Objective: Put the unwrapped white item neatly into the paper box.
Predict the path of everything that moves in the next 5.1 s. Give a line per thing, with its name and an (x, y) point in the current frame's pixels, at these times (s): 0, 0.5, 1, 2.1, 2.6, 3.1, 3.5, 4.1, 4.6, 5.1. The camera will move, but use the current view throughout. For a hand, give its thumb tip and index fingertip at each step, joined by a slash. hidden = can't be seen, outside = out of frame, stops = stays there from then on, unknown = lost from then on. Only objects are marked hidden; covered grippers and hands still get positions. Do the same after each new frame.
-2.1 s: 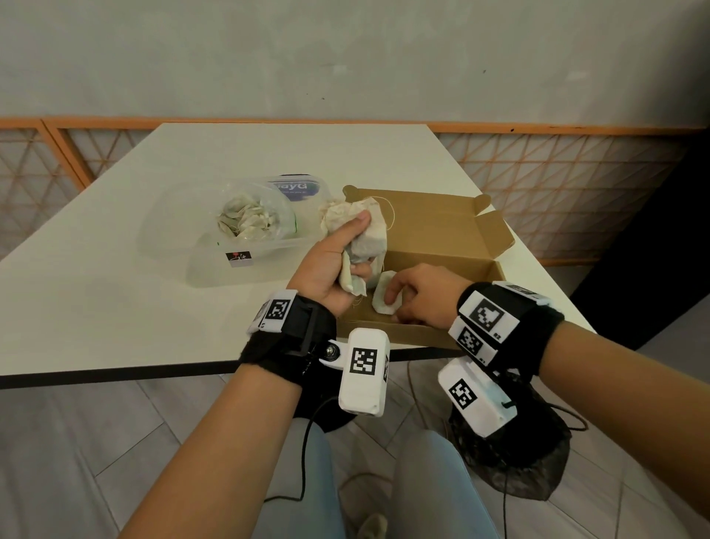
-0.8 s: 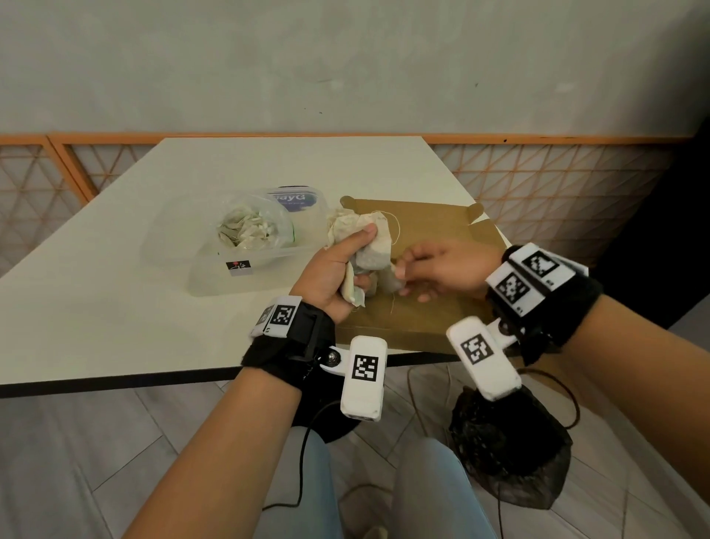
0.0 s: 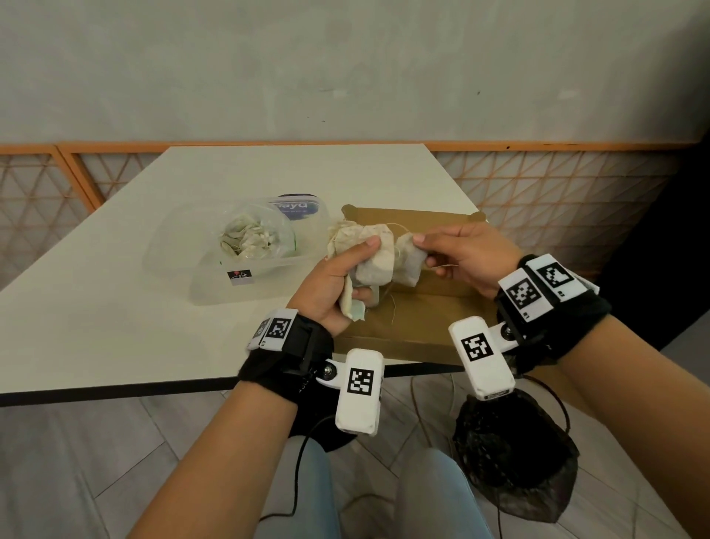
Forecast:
bunch of white tea bags: (362, 256) (369, 258) (368, 259) (361, 256) (372, 266) (367, 259) (375, 271) (368, 266) stops
white tea bag: (409, 260) (411, 264) (412, 252) (412, 265) (411, 279) (396, 279) (405, 268) (417, 269) (424, 260) (410, 260)
left hand: (379, 243)/(382, 242) (387, 245)/(389, 245) (387, 248)/(389, 248) (385, 247)/(382, 251) (373, 251)/(386, 259) (388, 250)/(396, 251) (364, 227)/(401, 252) (400, 246)/(395, 258) (400, 254)/(390, 263) (399, 255)/(394, 265)
right hand: (411, 240)/(407, 245) (409, 238)/(411, 240) (419, 239)/(420, 241) (417, 253)/(415, 248) (413, 260)/(411, 259) (396, 263)/(399, 247) (401, 244)/(402, 234) (416, 250)/(410, 247) (433, 240)/(432, 223) (419, 244)/(421, 242)

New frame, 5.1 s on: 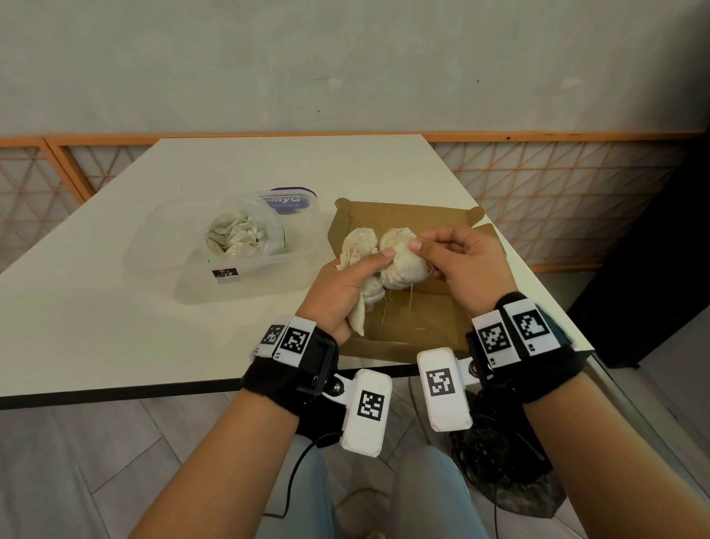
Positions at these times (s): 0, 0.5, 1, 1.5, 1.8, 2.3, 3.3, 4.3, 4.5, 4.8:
bunch of white tea bags: (361, 263) (359, 264) (309, 258) (296, 275) (294, 277) (297, 277) (300, 278) (364, 249) (362, 248) (375, 254)
white tea bag: (403, 258) (402, 263) (400, 253) (350, 288) (352, 296) (352, 296) (352, 296) hidden hidden hidden
white tea bag: hidden hidden hidden hidden hidden hidden hidden (374, 286) (383, 273) (426, 247)
left hand: (391, 253)/(386, 263) (387, 247)/(387, 252) (315, 219)/(331, 228) (305, 238)/(319, 247) (318, 249)/(318, 253) (332, 278)/(323, 255) (336, 281)/(329, 259) (361, 218)/(385, 230) (361, 229)/(380, 237) (370, 228)/(388, 239)
right hand: (412, 241)/(414, 238) (407, 255)/(416, 244) (394, 247)/(405, 240) (347, 291)/(354, 279) (358, 287)/(373, 279) (370, 307)/(365, 292) (381, 287)/(379, 281) (369, 314)/(372, 273) (387, 280)/(387, 270) (435, 246)/(435, 241)

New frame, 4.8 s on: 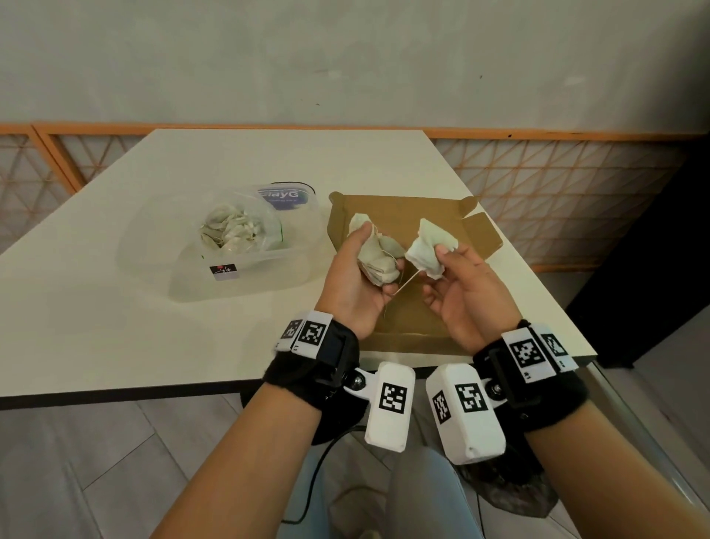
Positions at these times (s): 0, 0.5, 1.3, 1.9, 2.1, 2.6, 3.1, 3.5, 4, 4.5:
bunch of white tea bags: (377, 255) (386, 251) (405, 253) (431, 265) (436, 264) (417, 315) stops
white tea bag: (430, 248) (445, 255) (423, 327) stops
small stack of white tea bags: hidden hidden (431, 247) (476, 247) (480, 247) (451, 268) (436, 263) (441, 255) (431, 257) (434, 252)
left hand: (371, 227)/(390, 238) (388, 237)/(404, 241) (414, 260)/(423, 250) (407, 237)/(445, 254) (422, 249)/(443, 269) (404, 237)/(423, 213) (406, 237)/(409, 218) (433, 266)/(418, 257) (423, 261)/(421, 255) (429, 272)/(431, 266)
right hand: (438, 247)/(439, 242) (448, 258)/(455, 240) (419, 262)/(418, 254) (471, 246)/(466, 235) (475, 250)/(468, 236) (442, 269)/(436, 269) (437, 271)/(441, 257) (441, 261)/(447, 255) (438, 257)/(450, 248) (441, 251)/(443, 249)

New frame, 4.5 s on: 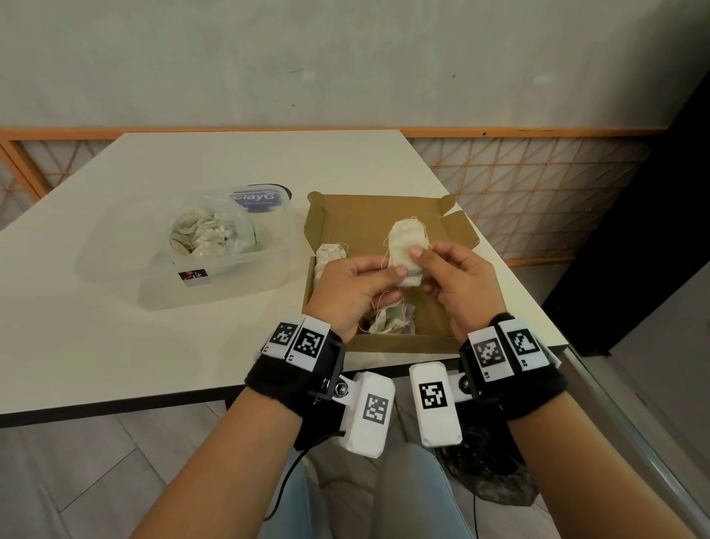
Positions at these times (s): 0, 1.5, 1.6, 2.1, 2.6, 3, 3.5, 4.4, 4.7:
bunch of white tea bags: (390, 317) (390, 317) (390, 317) (390, 317) (406, 304) (397, 305) (390, 307) (413, 297) (413, 297)
small stack of white tea bags: (407, 250) (402, 250) (400, 251) (375, 230) (358, 222) (357, 223) (356, 223) (405, 249) (399, 248)
left hand: (403, 270)/(405, 264) (396, 254)/(399, 256) (398, 252)/(402, 257) (367, 237)/(371, 240) (348, 227)/(357, 226) (349, 227)/(359, 226) (349, 229)/(359, 226) (396, 258)/(402, 267) (390, 253)/(392, 262)
right hand: (414, 248)/(416, 247) (407, 228)/(415, 245) (406, 229)/(414, 247) (387, 276)/(397, 267) (421, 289)/(418, 283) (404, 312)/(384, 327) (371, 292)/(382, 300) (409, 232)/(405, 233) (391, 230)/(387, 241)

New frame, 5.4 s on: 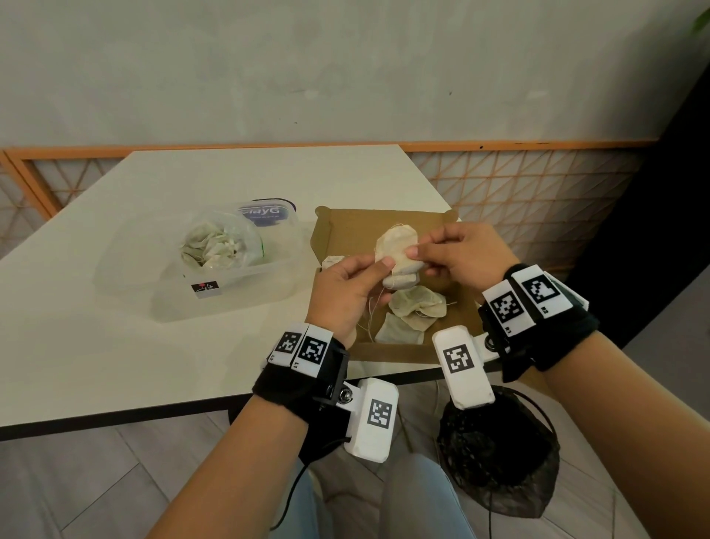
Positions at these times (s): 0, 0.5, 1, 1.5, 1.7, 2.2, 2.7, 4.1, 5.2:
small stack of white tea bags: (398, 255) (394, 253) (381, 248) (375, 242) (387, 246) (388, 248) (389, 248) (388, 248) (385, 260)
left hand: (389, 261)/(389, 260) (384, 254)/(385, 253) (376, 252)/(378, 253) (370, 251)/(378, 245) (377, 253)/(385, 249) (381, 257)/(388, 256) (381, 256)/(380, 254) (377, 255)/(384, 252) (375, 249)/(390, 253)
right hand: (405, 250)/(413, 249) (405, 246)/(411, 247) (382, 256)/(406, 273) (417, 232)/(423, 244) (414, 250)/(418, 251) (401, 245)/(394, 247) (403, 247)/(392, 245) (403, 250)/(407, 248) (396, 252)/(389, 254)

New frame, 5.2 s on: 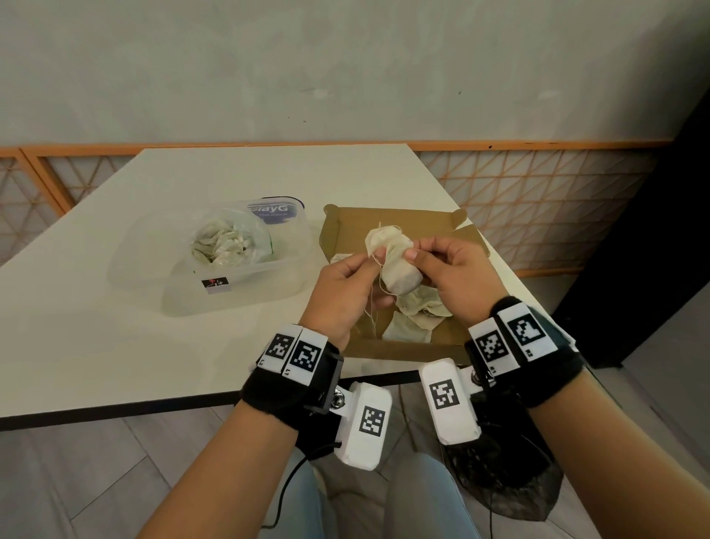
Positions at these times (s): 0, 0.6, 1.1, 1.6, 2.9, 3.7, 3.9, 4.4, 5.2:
small stack of white tea bags: (394, 259) (374, 256) (372, 250) (376, 251) (440, 234) (348, 314) (344, 308) stops
left hand: (384, 247)/(399, 252) (372, 250)/(382, 252) (376, 256)/(383, 250) (383, 275)/(385, 278) (394, 280)/(431, 248) (322, 323)/(311, 271) (320, 325)/(311, 276) (324, 322)/(314, 279) (325, 322)/(314, 279)
right hand: (404, 251)/(398, 252) (384, 248)/(401, 242) (393, 258)/(397, 261) (374, 280)/(372, 221) (436, 227)/(438, 222) (337, 315)/(344, 313) (330, 305)/(340, 298) (346, 331)/(356, 329) (371, 322)/(361, 331)

